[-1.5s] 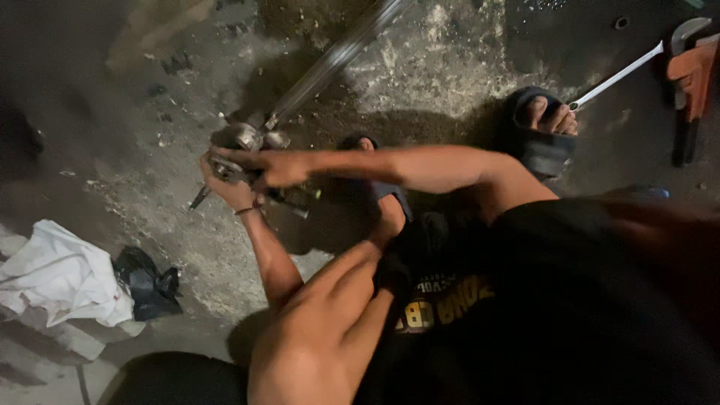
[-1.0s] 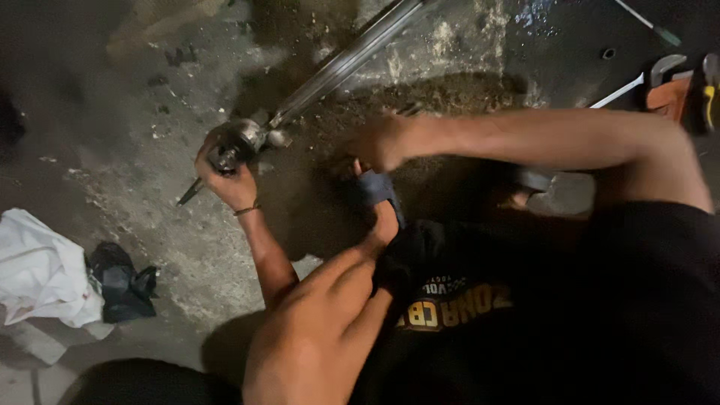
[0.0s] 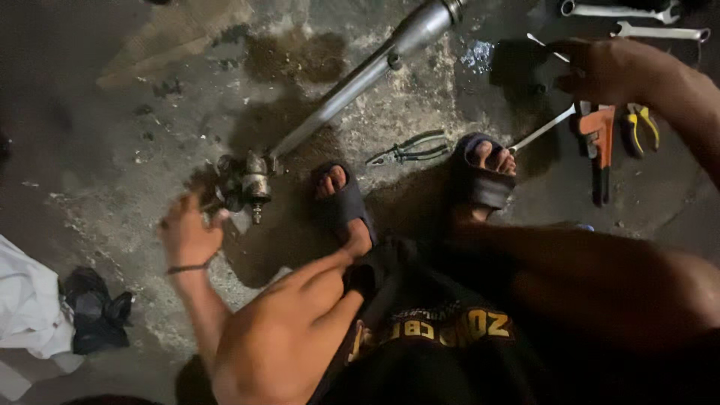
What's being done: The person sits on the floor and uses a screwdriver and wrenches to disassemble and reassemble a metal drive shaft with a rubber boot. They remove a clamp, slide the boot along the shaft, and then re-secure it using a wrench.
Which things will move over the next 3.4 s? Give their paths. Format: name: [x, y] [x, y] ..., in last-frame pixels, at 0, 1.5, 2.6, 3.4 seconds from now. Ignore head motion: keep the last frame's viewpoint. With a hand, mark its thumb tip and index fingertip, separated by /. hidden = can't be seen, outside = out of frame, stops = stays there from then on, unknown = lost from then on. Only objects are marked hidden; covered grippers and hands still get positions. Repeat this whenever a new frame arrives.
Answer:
metal drive shaft (steering rack): [349, 90] [349, 90] [365, 93] [359, 91]
left hand: [326, 327]/[325, 293] [216, 256]/[168, 239] [343, 159]/[321, 118] [358, 115]/[352, 86]
right hand: [566, 86]/[565, 61] [630, 57]/[636, 45] [716, 65]/outside [647, 17]/outside

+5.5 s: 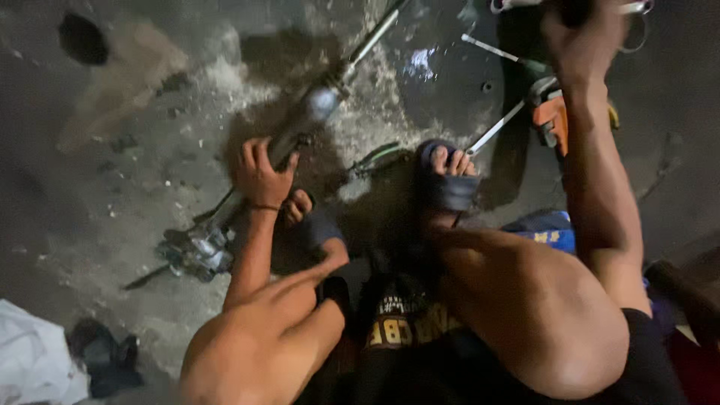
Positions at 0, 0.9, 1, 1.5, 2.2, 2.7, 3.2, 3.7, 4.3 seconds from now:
metal drive shaft (steering rack): [292, 133] [295, 135] [296, 133] [295, 139] [295, 146] [299, 147] [308, 138] [305, 151] [302, 162]
black ribbed rubber boot: [571, 11] [535, 21] [537, 21] [527, 15] [538, 5] outside [464, 18] [415, 61] [417, 62]
left hand: [296, 151]/[269, 139] [298, 159]/[271, 142] [298, 158]/[272, 142] [308, 154]/[271, 122] [365, 73]/[360, 55] [367, 91]/[369, 73] [369, 95]/[369, 71] [366, 103]/[361, 71] [332, 158]/[314, 132]
right hand: [557, 18]/outside [580, 10]/[524, 11] [582, 9]/[526, 11] [535, 30]/outside outside outside [477, 18]/outside [432, 55]/[452, 9] [441, 51]/[459, 13]

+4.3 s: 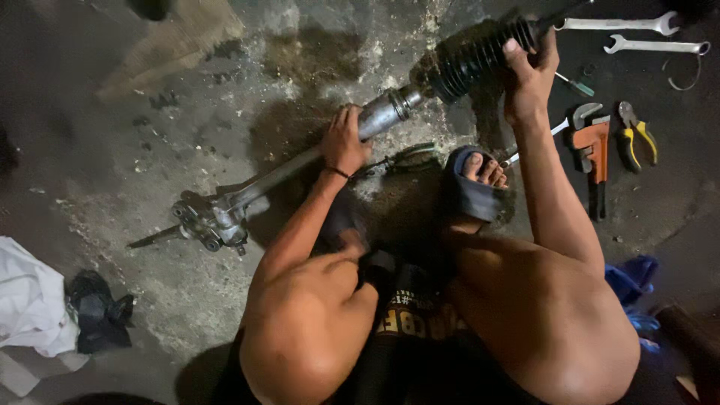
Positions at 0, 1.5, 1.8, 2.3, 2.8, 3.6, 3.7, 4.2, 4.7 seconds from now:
metal drive shaft (steering rack): [343, 135] [337, 137] [337, 139] [332, 139] [333, 139] [334, 134] [335, 132] [344, 122] [353, 113]
black ribbed rubber boot: [481, 58] [443, 75] [440, 77] [432, 76] [434, 77] [432, 70] [434, 69] [432, 70] [440, 64]
left hand: [371, 139]/[360, 109] [361, 134]/[353, 107] [362, 134]/[353, 108] [358, 133]/[351, 108] [362, 138]/[349, 101] [367, 130]/[351, 94] [367, 131]/[351, 94] [369, 126]/[351, 92] [386, 109]/[374, 76]
right hand: [511, 52]/[536, 18] [471, 62]/[493, 36] [461, 69]/[487, 45] [429, 80]/[431, 71] [413, 90]/[418, 83] [395, 90]/[396, 83] [395, 89]/[397, 83] [553, 96]/[557, 78] [614, 125]/[622, 116]

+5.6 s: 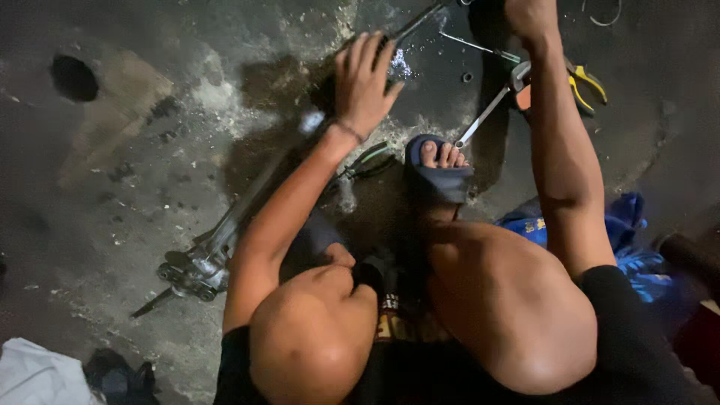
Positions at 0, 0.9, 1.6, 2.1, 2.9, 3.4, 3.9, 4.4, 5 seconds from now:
metal drive shaft (steering rack): [299, 137] [311, 124] [307, 125] [321, 120] [306, 139] [301, 140] [298, 139] stops
green-handled pliers: [367, 163] [367, 163] [367, 163] [367, 163] [384, 171] [458, 101] [443, 80] [435, 74] [436, 74]
black ribbed rubber boot: [358, 70] [369, 65] [367, 65] [389, 47] [373, 55] [372, 59] [365, 62] stops
left hand: [403, 83]/[387, 39] [412, 48]/[401, 28] [400, 70]/[410, 21] [408, 57]/[411, 12] [399, 61]/[403, 18] [398, 61]/[407, 23] [396, 59]/[401, 21] [392, 58]/[397, 20] [392, 53]/[393, 17]
right hand: [501, 6]/outside [484, 8]/[488, 1] [422, 35]/[425, 39] [562, 64]/[572, 49] [395, 175]/[386, 156] [458, 138]/[452, 138] [456, 119]/[448, 109] [453, 116]/[433, 104] [453, 117]/[431, 90]

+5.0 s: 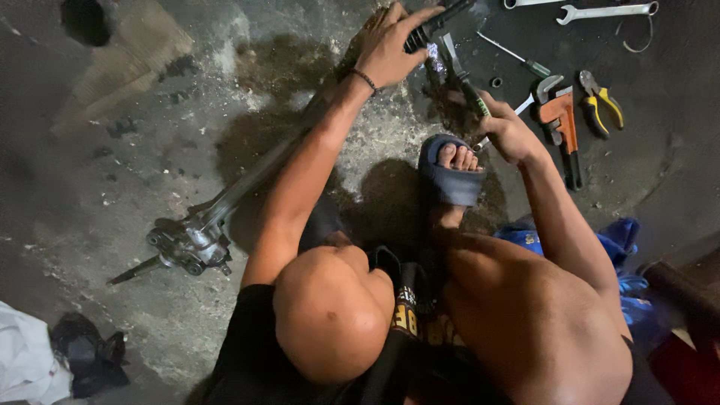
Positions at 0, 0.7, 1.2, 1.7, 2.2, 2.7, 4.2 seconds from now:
green-handled pliers: [464, 79] [461, 67] [457, 71] [456, 69] [459, 73] [469, 73] [478, 132]
left hand: [425, 48]/[437, 10] [422, 45]/[432, 5] [421, 48]/[431, 9] [419, 48]/[430, 7] [417, 49]/[428, 5] [420, 49]/[434, 8] [424, 57]/[425, 23]
right hand: [478, 127]/[459, 95] [471, 125]/[451, 86] [470, 125]/[452, 96] [467, 124]/[455, 105] [470, 123]/[462, 115] [485, 118]/[488, 111] [479, 171]/[489, 150]

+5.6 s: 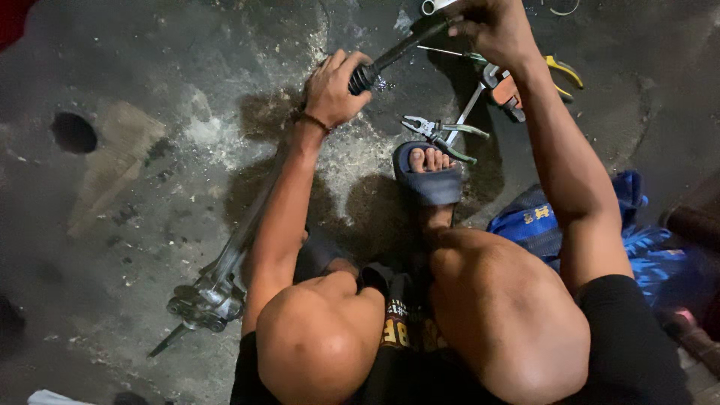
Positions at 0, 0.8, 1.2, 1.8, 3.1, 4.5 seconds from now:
right hand: [454, 29]/[453, 16] [450, 21]/outside [448, 35]/[455, 21] [445, 17]/[449, 20] [451, 19]/[450, 12] [441, 30]/[441, 18]

